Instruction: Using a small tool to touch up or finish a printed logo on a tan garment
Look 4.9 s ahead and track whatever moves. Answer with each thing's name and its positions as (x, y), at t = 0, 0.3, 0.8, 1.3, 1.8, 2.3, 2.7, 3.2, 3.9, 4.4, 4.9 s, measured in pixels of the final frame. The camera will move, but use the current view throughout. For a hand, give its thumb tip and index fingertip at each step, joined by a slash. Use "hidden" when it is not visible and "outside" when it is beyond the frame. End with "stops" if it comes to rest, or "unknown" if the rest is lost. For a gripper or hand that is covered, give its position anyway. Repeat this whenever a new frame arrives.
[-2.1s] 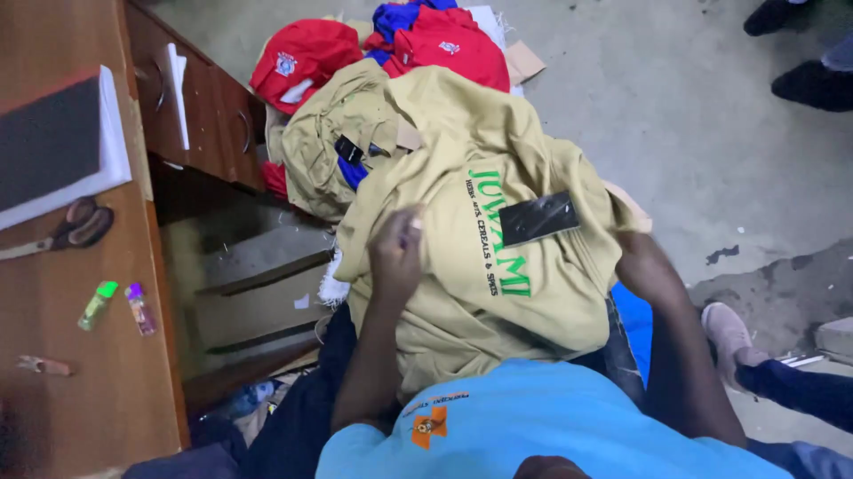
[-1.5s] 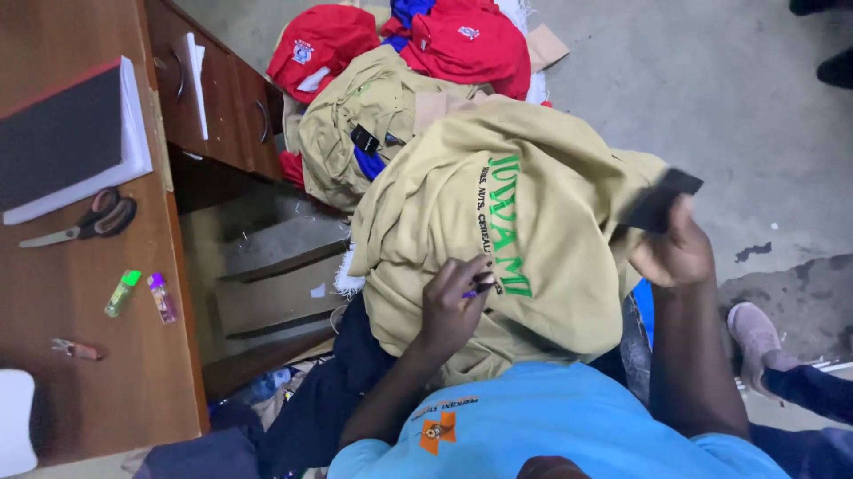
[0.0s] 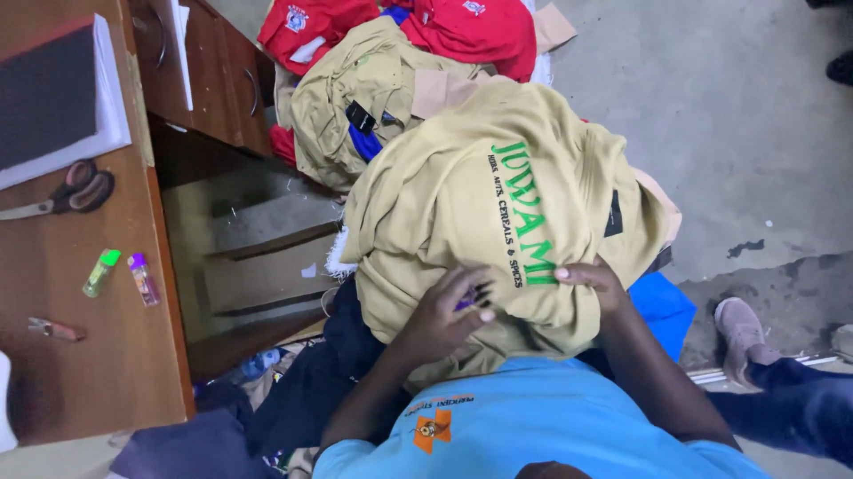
small purple-handled thread snips: (473, 299) (490, 275) (490, 275) (491, 274) (491, 275) (490, 276) (497, 274) (489, 272) (491, 266) (496, 269) (489, 262)
left hand: (494, 311)/(492, 274) (501, 287)/(499, 246) (492, 284)/(497, 256) (487, 286)/(491, 256) (488, 285)/(490, 256) (488, 288)/(491, 257) (492, 283)/(494, 255) (483, 281)/(489, 256) (488, 276)/(488, 246) (492, 276)/(493, 251) (483, 270)/(484, 248)
right hand: (559, 278)/(546, 244) (557, 286)/(540, 245) (548, 286)/(530, 241) (552, 287)/(533, 241) (551, 286)/(532, 242) (550, 285)/(532, 242) (547, 285)/(529, 241) (548, 289)/(533, 246) (551, 295)/(532, 255) (543, 293)/(519, 247) (540, 297)/(521, 257)

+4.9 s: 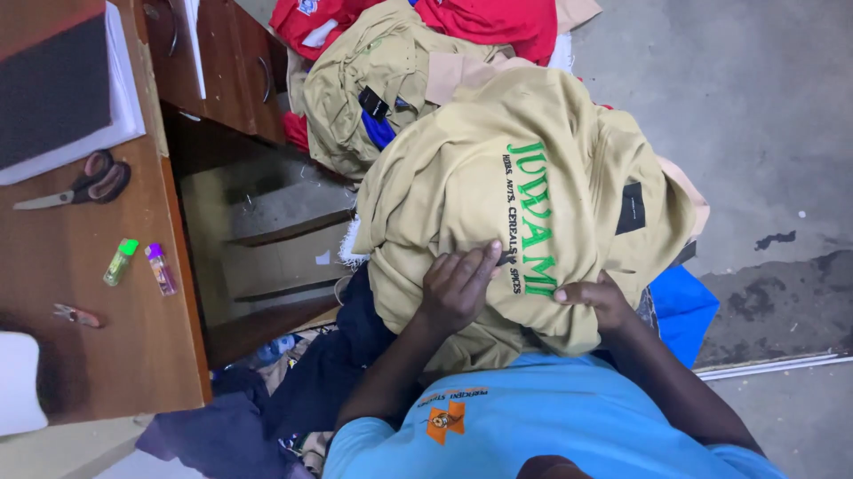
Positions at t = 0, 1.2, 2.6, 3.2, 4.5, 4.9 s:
tan shirt with green JUWAMI lettering: (514, 217) (517, 208) (513, 213) (517, 209) (521, 201) (522, 201)
small purple-handled thread snips: (503, 259) (514, 260) (509, 263) (512, 259) (543, 285) (548, 288)
left hand: (496, 268)/(498, 245) (509, 269)/(513, 239) (508, 272)/(510, 241) (513, 268)/(512, 236) (543, 295)/(550, 265) (546, 297)/(553, 266)
right hand: (554, 294)/(536, 252) (553, 294)/(540, 250) (553, 295)/(542, 250) (550, 293)/(541, 247) (566, 248)/(568, 221) (563, 251)/(566, 226)

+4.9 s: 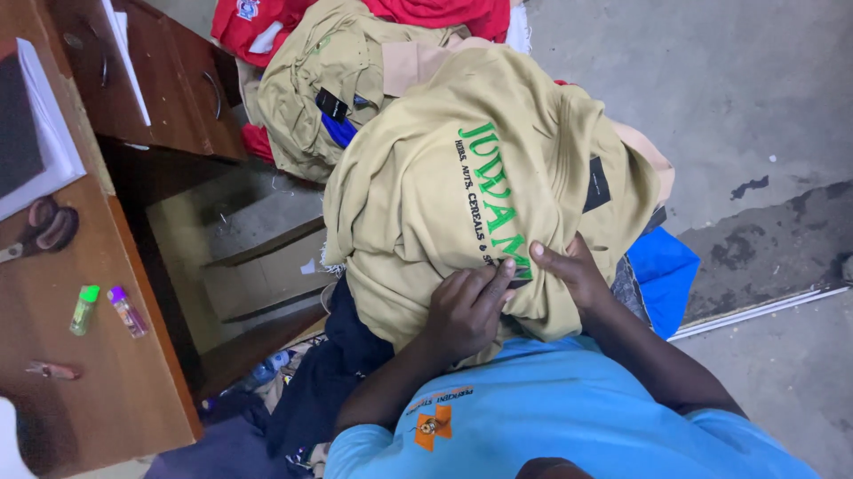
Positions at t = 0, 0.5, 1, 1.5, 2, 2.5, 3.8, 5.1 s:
small purple-handled thread snips: (513, 283) (512, 283) (511, 279) (511, 274) (515, 281) (468, 218) (462, 211) (450, 218)
left hand: (512, 292)/(515, 261) (509, 292)/(512, 261) (512, 286)/(516, 258) (509, 281)/(513, 262) (516, 289)/(519, 261) (471, 231)/(466, 202) (461, 217)/(462, 202) (455, 224)/(450, 203)
right hand: (527, 242)/(529, 214) (524, 243)/(526, 218) (525, 240)/(527, 215) (520, 244)/(525, 215) (519, 219)/(505, 192) (499, 236)/(499, 199) (501, 244)/(501, 206) (508, 250)/(485, 207)

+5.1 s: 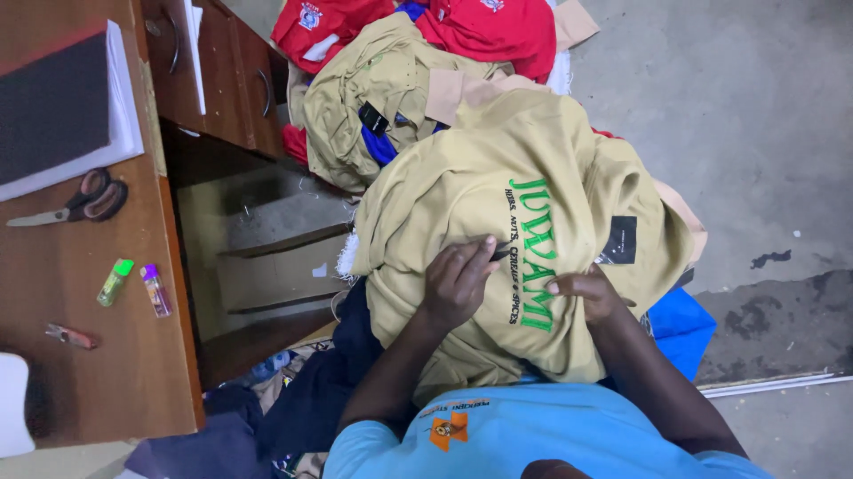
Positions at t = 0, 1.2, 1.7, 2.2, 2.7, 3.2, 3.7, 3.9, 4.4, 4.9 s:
tan shirt with green JUWAMI lettering: (516, 242) (520, 236) (519, 237) (518, 236) (519, 235) (518, 235) (515, 251) (515, 255) (519, 245) (532, 229)
small purple-handled thread snips: (497, 253) (502, 232) (502, 233) (500, 236) (497, 228) (499, 225) (539, 315) (554, 346) (511, 326) (530, 232)
left hand: (501, 260)/(500, 239) (500, 242)/(501, 213) (501, 243)/(503, 214) (501, 241)/(506, 214) (498, 235)/(499, 221) (498, 234)/(501, 216) (554, 336)/(558, 291) (555, 352)/(570, 325) (529, 334)/(555, 333) (533, 241)/(531, 202)
right hand: (544, 291)/(526, 246) (555, 305)/(523, 253) (553, 305)/(518, 255) (548, 304)/(520, 263) (540, 308)/(519, 266) (542, 305)/(523, 265) (585, 244)/(520, 274) (568, 250)/(559, 240) (540, 251)/(547, 221) (554, 226)/(555, 205)

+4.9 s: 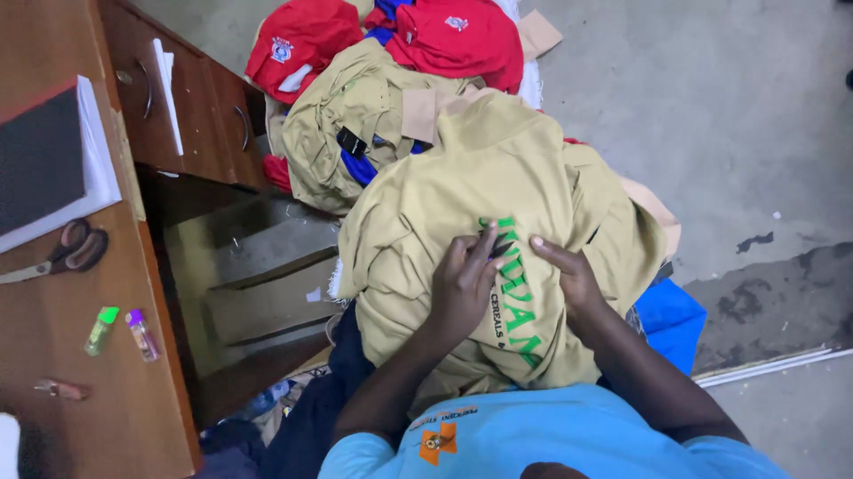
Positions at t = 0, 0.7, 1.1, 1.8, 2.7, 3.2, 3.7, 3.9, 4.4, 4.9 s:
tan shirt with green JUWAMI lettering: (501, 246) (501, 243) (502, 243) (502, 242) (503, 245) (500, 245) (498, 243) (497, 243) (495, 248) (511, 292)
small purple-handled thread snips: (497, 250) (508, 278) (508, 277) (509, 275) (503, 256) (504, 250) (501, 247) (498, 245) (499, 240) (509, 275)
left hand: (501, 259)/(495, 222) (512, 287)/(508, 259) (512, 287)/(508, 259) (513, 282)/(511, 255) (502, 264)/(500, 238) (504, 258)/(503, 231) (499, 253)/(504, 233) (496, 250)/(504, 236) (497, 246)/(502, 234) (512, 287)/(530, 263)
right hand: (520, 242)/(522, 220) (524, 245)/(529, 220) (524, 243)/(526, 221) (522, 248)/(529, 221) (525, 249)/(534, 220) (519, 255)/(528, 224) (517, 256)/(526, 226) (518, 258)/(528, 228) (519, 256)/(528, 225) (627, 235)/(626, 218)

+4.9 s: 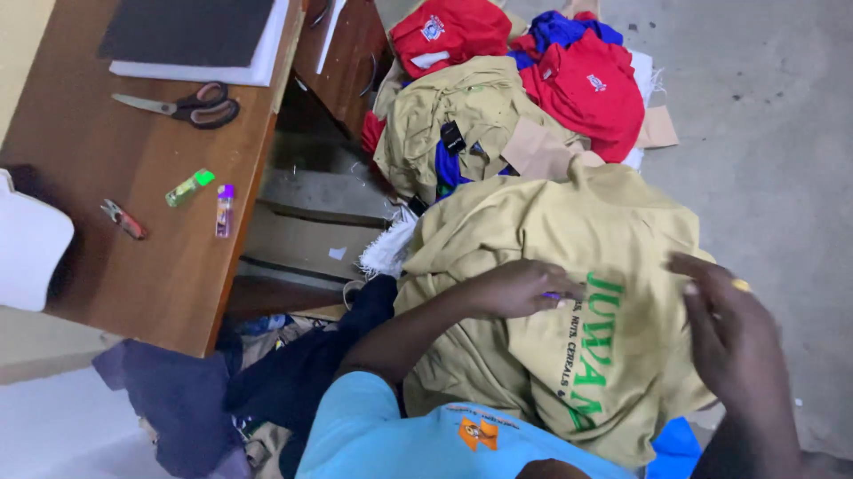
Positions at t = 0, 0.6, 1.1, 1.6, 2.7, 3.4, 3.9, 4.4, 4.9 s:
tan shirt with green JUWAMI lettering: (566, 306) (575, 341) (570, 360) (553, 413) hidden hidden hidden hidden hidden
small purple-handled thread snips: (557, 294) (426, 153) (453, 142) (592, 297) (485, 397) (527, 339) (552, 330) (554, 328) (540, 327)
tan polo shirt with round green logo: (453, 126) (425, 123) (428, 145) (501, 237) (569, 311) (559, 289) stops
left hand: (558, 306)/(580, 288) (466, 176)/(471, 165) (441, 145)/(444, 145) (562, 312)/(601, 311) (512, 408)/(536, 394) (539, 349)/(528, 307) (546, 345)/(547, 329) (547, 336)/(551, 327) (541, 333)/(547, 319)
right hand: (691, 281)/(692, 266) (473, 356)/(491, 303) (483, 322)/(490, 290) (521, 228)/(507, 215) (603, 351)/(597, 332) (590, 309)/(571, 293) (565, 328)/(561, 303) (564, 325)/(560, 304) (564, 324)/(565, 297)

